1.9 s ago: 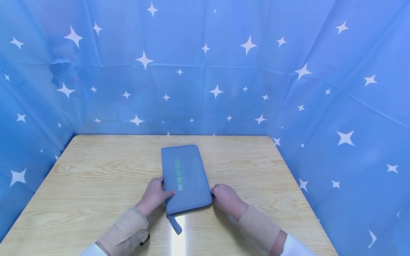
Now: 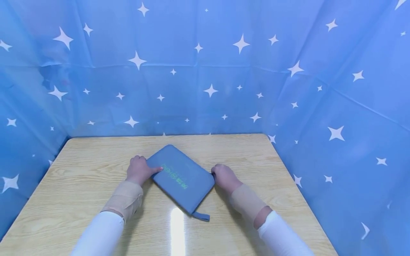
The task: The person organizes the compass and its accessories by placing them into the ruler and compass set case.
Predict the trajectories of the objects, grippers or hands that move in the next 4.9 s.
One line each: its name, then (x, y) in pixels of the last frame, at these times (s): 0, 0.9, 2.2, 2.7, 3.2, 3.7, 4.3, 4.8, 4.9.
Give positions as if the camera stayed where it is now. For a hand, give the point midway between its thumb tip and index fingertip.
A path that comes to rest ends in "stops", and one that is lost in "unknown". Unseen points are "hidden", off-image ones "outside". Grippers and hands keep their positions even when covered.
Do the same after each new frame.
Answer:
left hand: (158, 166) (154, 174) (154, 173) (155, 172) (161, 166) (163, 171) stops

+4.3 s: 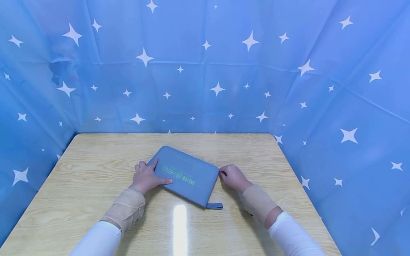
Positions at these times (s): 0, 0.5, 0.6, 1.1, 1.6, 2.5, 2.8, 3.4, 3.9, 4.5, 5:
right hand: (225, 173) (222, 172) (221, 170) (221, 167) (221, 167) (222, 168) (224, 168) (226, 170) (223, 165) (226, 171) (222, 168)

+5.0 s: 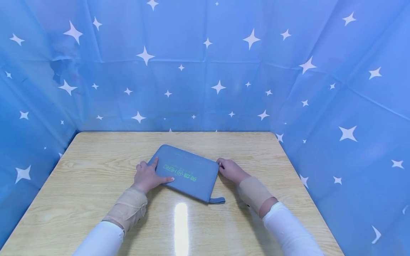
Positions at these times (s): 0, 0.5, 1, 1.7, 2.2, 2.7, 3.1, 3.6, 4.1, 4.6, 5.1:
left hand: (169, 168) (168, 168) (169, 168) (164, 171) (162, 172) (160, 172) (160, 171) (159, 173) (160, 184) (157, 164) (167, 191)
right hand: (223, 166) (225, 168) (224, 168) (222, 154) (222, 157) (223, 157) (225, 161) (226, 165) (228, 187) (217, 184) (215, 163)

